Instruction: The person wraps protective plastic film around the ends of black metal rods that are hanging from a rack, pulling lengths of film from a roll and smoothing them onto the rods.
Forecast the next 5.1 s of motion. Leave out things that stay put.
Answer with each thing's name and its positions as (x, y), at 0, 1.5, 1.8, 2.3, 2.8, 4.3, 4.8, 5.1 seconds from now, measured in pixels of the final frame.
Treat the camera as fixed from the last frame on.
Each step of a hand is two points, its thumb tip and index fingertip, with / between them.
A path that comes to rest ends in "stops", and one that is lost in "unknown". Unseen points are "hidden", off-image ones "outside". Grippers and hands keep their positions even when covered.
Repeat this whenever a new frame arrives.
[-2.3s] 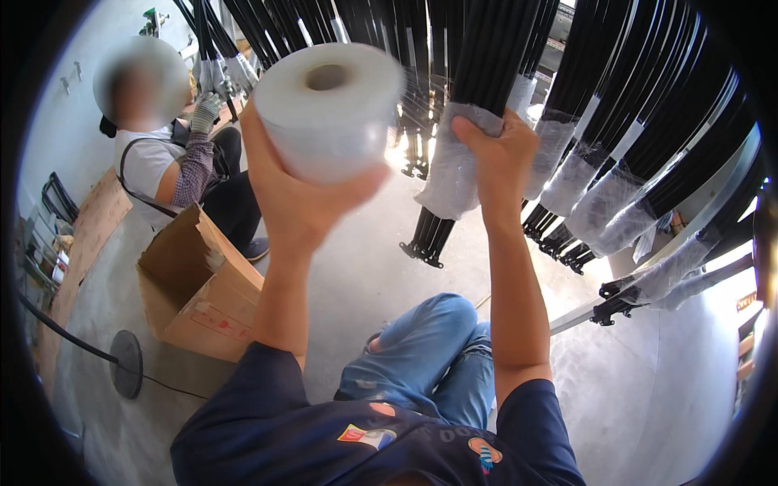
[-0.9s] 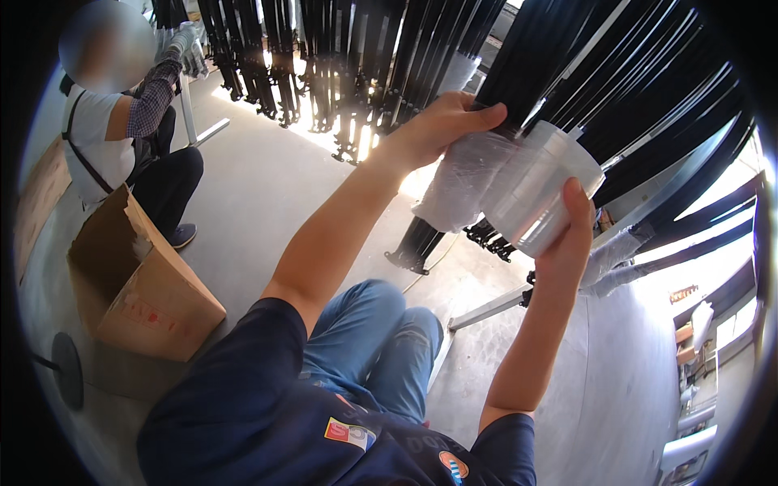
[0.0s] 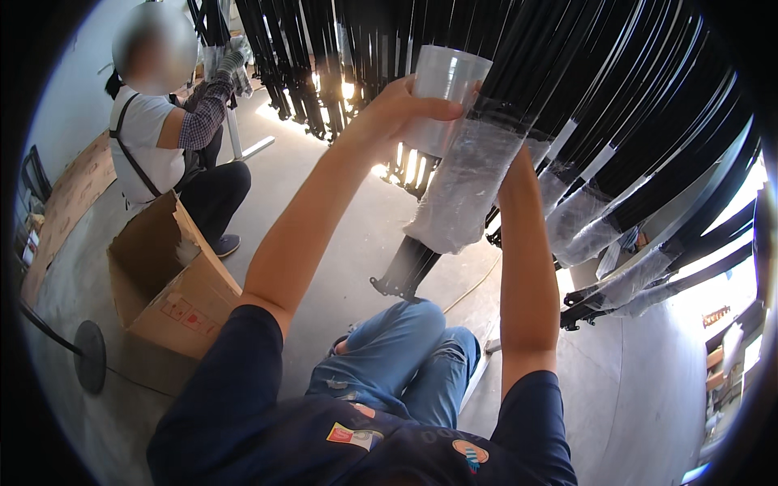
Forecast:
roll of clear stretch film: (445, 95) (444, 129) (477, 149) (523, 332) (466, 282) (468, 264) (460, 268) (455, 265)
film-wrapped bundle of black rods: (496, 128) (491, 166) (482, 230) (469, 130) (494, 132) (482, 144) (508, 147) (503, 142)
left hand: (467, 113)/(453, 88) (423, 151)/(457, 105) (465, 199)/(491, 128) (484, 384)/(551, 320) (435, 323)/(478, 270) (451, 281)/(473, 259) (432, 284)/(461, 258) (427, 278)/(456, 252)
right hand: (478, 95)/(464, 95) (500, 127)/(490, 117) (510, 134)/(501, 126) (484, 89)/(447, 103) (504, 112)/(486, 113) (480, 182)/(471, 160) (489, 189)/(463, 192) (474, 188)/(459, 182)

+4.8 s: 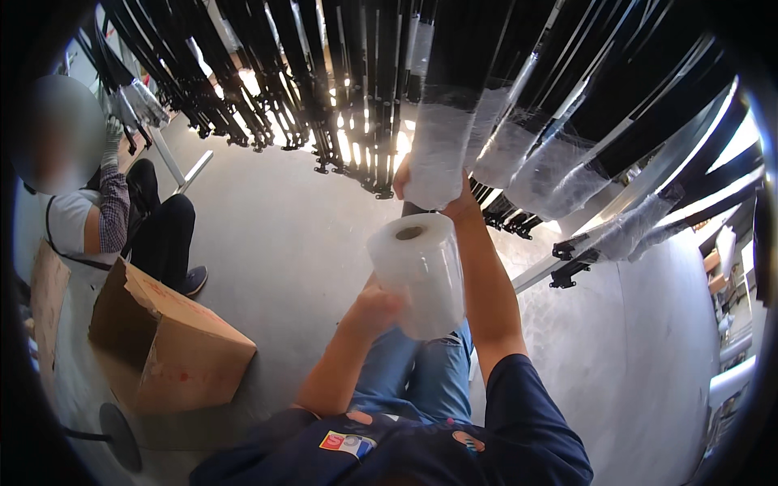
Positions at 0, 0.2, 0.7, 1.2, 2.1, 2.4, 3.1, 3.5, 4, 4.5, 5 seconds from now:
roll of clear stretch film: (419, 275) (407, 273) (387, 245) (440, 296) (451, 295) (404, 273) (341, 362) stops
film-wrapped bundle of black rods: (445, 109) (434, 103) (454, 161) stops
bundle of black metal rods: hidden hidden hidden hidden hidden hidden (381, 59) (381, 59) (409, 44) (455, 31) (444, 58)
left hand: (392, 298)/(422, 247) (384, 295)/(414, 242) (354, 263)/(393, 224) (421, 327)/(426, 275) (363, 341)/(361, 343) (301, 350)/(299, 354) (339, 125)/(357, 98) (386, 13)/outside (350, 21)/outside (361, 27)/outside (327, 60)/(333, 29)
right hand: (435, 161)/(404, 171) (416, 163)/(397, 159) (484, 282)/(451, 259) (490, 293)/(464, 272) (470, 236)/(412, 236) (439, 225)/(387, 195) (345, 348)/(339, 311) (367, 66)/(426, 24) (390, 43)/(423, 29) (429, 20)/(426, 24) (457, 5)/(422, 35)

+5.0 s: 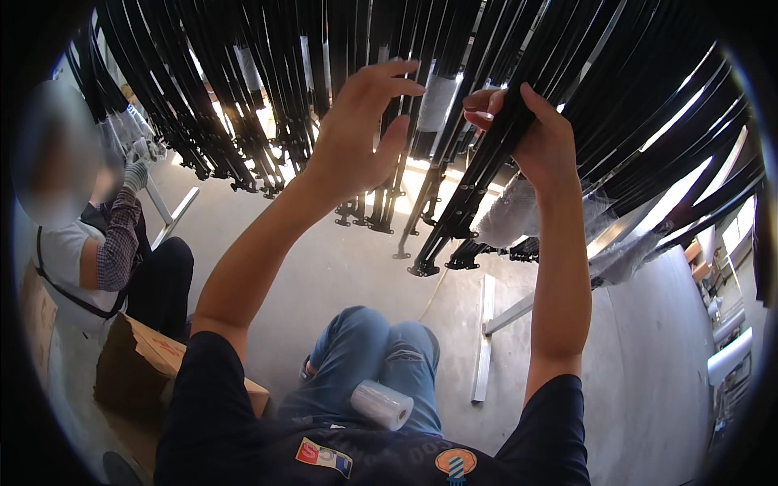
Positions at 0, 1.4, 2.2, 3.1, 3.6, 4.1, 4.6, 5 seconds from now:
bundle of black metal rods: (508, 128) (502, 52) (475, 117) (508, 107) (504, 111) (520, 99) (568, 72) (550, 51)
left hand: (401, 120)/(415, 89) (472, 85)/(472, 85) (466, 92)/(462, 71) (387, 83)/(395, 78) (388, 89)/(403, 83) (484, 123)/(491, 87) (398, 92)/(376, 22) (421, 94)/(439, 77)
right hand: (528, 81)/(493, 105) (466, 112)/(490, 84) (486, 117)/(475, 107) (515, 120)/(505, 130) (530, 127)/(507, 131) (483, 133)/(485, 115) (493, 138)/(494, 135) (480, 124)/(478, 125)

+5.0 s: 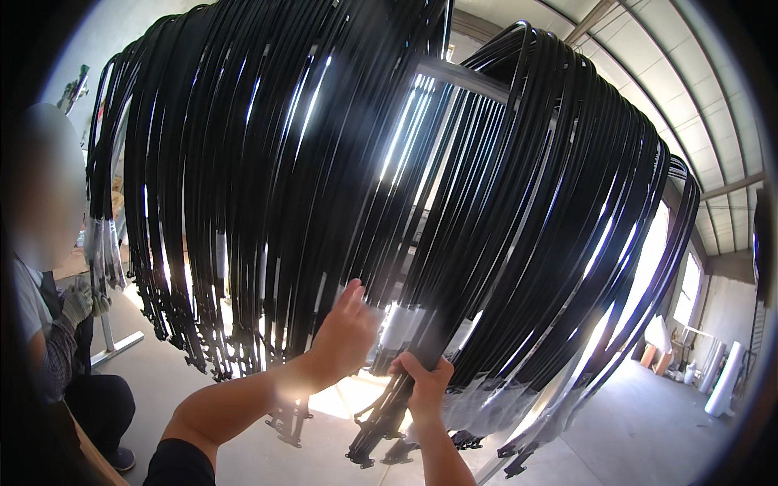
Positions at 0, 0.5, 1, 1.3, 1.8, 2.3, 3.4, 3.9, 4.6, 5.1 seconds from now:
bundle of black metal rods: (462, 286) (453, 277) (453, 287) (455, 289) (480, 298) (398, 384) (352, 473) (351, 474) (378, 401) (378, 401)
left hand: (362, 332)/(376, 319) (416, 328)/(403, 323) (399, 311)/(403, 312) (426, 324)/(428, 323) (351, 294)/(370, 270) (379, 377)/(379, 362) (401, 397)/(408, 390) (396, 422)/(400, 411) (398, 414)/(395, 394) (87, 422)/(85, 414)
right hand: (406, 355)/(405, 355) (400, 352)/(400, 349) (407, 349)/(408, 345) (412, 352)/(409, 348) (428, 367)/(426, 360) (403, 388)/(390, 373) outside outside outside outside

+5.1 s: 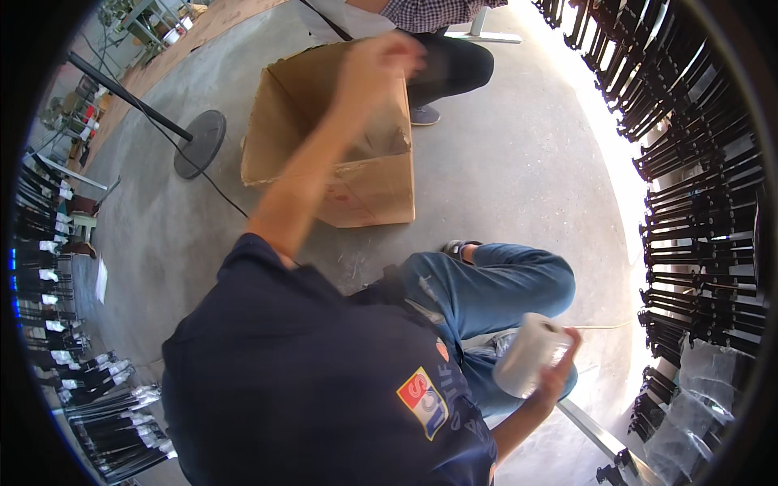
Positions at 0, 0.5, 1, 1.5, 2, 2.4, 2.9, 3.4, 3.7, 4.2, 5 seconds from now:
roll of clear stretch film: (531, 356) (472, 353) (474, 355) (483, 356) stops
bundle of black metal rods: (734, 349) (734, 349) (734, 349) (734, 349) (734, 349) (734, 349) (734, 349) (738, 327) (743, 327) (743, 351) hidden
white translucent protective sheet: hidden hidden hidden (328, 109) (600, 354) (622, 360) (653, 317) (655, 308) (665, 322) (669, 339) (690, 400)
left hand: (413, 59)/(416, 51) (357, 119)/(356, 124) (363, 110)/(360, 114) (317, 76)/(313, 78) (590, 328)/(618, 323) (661, 286)/(663, 275) (670, 268)/(670, 266) (678, 279)/(680, 276) (683, 271)/(685, 267) (678, 294)/(686, 301) (733, 339)/(735, 356)
right hand: (546, 370)/(568, 325) (473, 368)/(477, 332) (483, 334)/(488, 308) (530, 328)/(539, 299) (581, 405)/(609, 377) (647, 355)/(647, 358) (670, 335)/(667, 342) (687, 329)/(683, 334) (704, 330)/(704, 331) (708, 350)/(715, 336) unknown

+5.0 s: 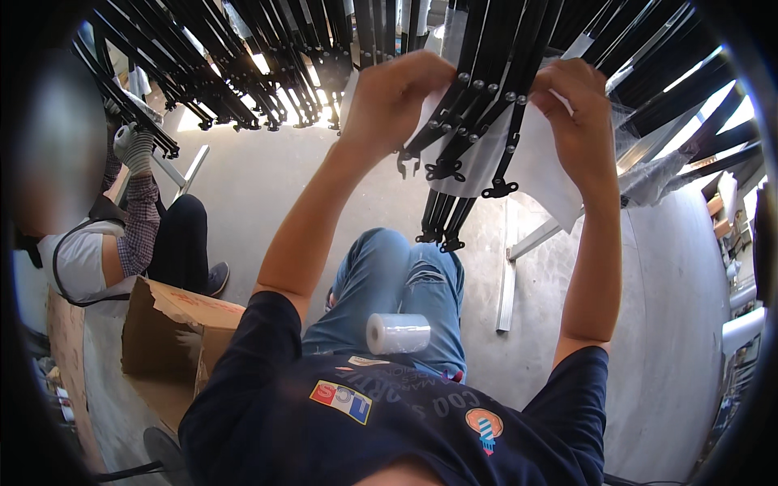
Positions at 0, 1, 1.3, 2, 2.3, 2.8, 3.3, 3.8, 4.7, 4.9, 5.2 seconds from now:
bundle of black metal rods: (490, 79) (477, 52) (475, 20) (482, 57) (481, 63) (472, 82) (464, 83) (470, 87) (447, 77) (445, 78) (459, 87)
white translucent protective sheet: (480, 146) (458, 122) (448, 114) (439, 136) (398, 139) (404, 142) (393, 155) (398, 176) (438, 148) (433, 141) (394, 152)
left hand: (431, 77)/(452, 74) (501, 61)/(491, 56) (508, 15)/(510, 19) (515, 20)/(525, 36) (451, 45)/(428, 9) (385, 125)/(376, 114) (380, 138)/(366, 132) (429, 158)/(414, 155) (461, 165)/(475, 141) (462, 169)/(469, 144) (404, 92)/(402, 74)
right hand: (536, 87)/(529, 90) (523, 78)/(508, 78) (506, 87)/(503, 89) (477, 113)/(471, 108) (471, 107)/(469, 86) (452, 106)/(447, 79) (451, 105)/(442, 77) (453, 106)/(448, 79) (438, 111)/(423, 78) (437, 116)/(423, 80) (467, 97)/(449, 62)

